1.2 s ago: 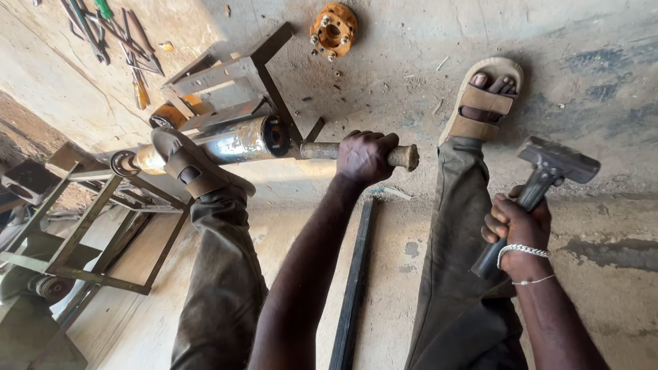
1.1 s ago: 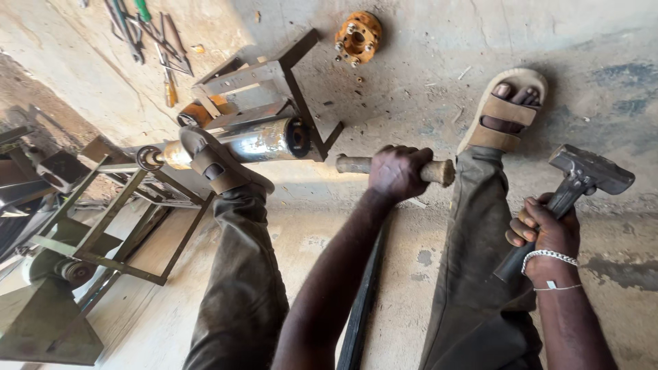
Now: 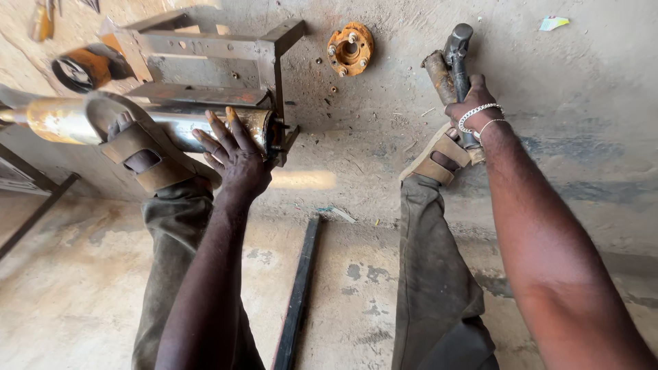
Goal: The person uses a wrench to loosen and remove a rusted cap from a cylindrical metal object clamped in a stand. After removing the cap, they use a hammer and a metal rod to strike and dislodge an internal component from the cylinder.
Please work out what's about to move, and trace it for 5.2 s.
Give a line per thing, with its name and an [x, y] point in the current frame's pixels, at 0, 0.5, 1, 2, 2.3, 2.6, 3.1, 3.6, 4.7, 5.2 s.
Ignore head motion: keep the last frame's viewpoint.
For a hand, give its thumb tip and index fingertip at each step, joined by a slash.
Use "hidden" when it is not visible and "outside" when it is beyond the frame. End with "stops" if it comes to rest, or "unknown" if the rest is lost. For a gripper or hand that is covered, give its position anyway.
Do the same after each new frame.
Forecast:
steel-handled hammer: [460, 67] [480, 68] outside outside stops
short rusty metal rod: [450, 101] [474, 108] outside outside outside outside outside outside hidden hidden
large metal cylinder with shaft: [159, 125] [108, 130] [171, 112] [151, 119] [143, 123] [181, 118] [222, 134] [227, 151] [238, 171] [230, 165]
round metal end cap with hub: outside outside outside outside outside outside outside outside [54, 79] [114, 98]
left hand: [273, 154]/[227, 111] [270, 139]/[259, 87] [305, 127]/[295, 87] [352, 116]/[330, 75] [323, 123]/[292, 69] [370, 109]/[334, 62] [340, 95]/[315, 122] [225, 131]/[261, 131] [214, 131]/[238, 127] [217, 131]/[244, 128]
right hand: [451, 112]/[470, 86] [457, 106]/[476, 88] outside [77, 113]/[62, 104] [86, 108]/[68, 91] [122, 113]/[104, 92] [187, 118]/[163, 91] [114, 1]/outside [35, 44]/[63, 55] [111, 75]/[126, 94]

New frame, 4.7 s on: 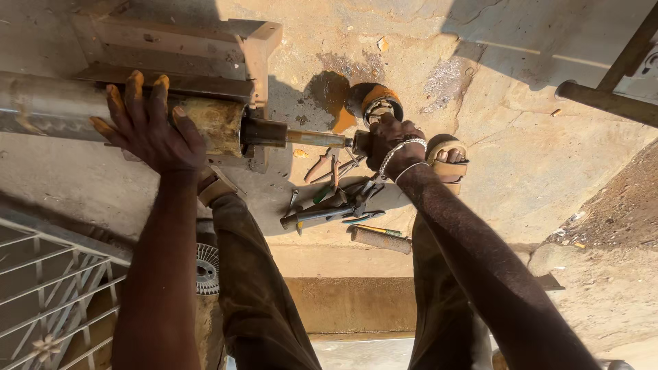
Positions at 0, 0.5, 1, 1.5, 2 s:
large metal cylinder with shaft: [82, 111] [96, 113] [80, 113] [108, 109] [166, 115]
round metal end cap with hub: [374, 142] [381, 76] [328, 58] stops
left hand: [173, 108]/[166, 82] [170, 106]/[159, 80] [188, 109]/[174, 78] [229, 113]/[200, 78] [289, 134]/[265, 86]
right hand: [376, 157]/[381, 133] [374, 93]/[382, 64] [312, 125]/[324, 124] [329, 151]/[356, 138] [400, 130]/[381, 121]

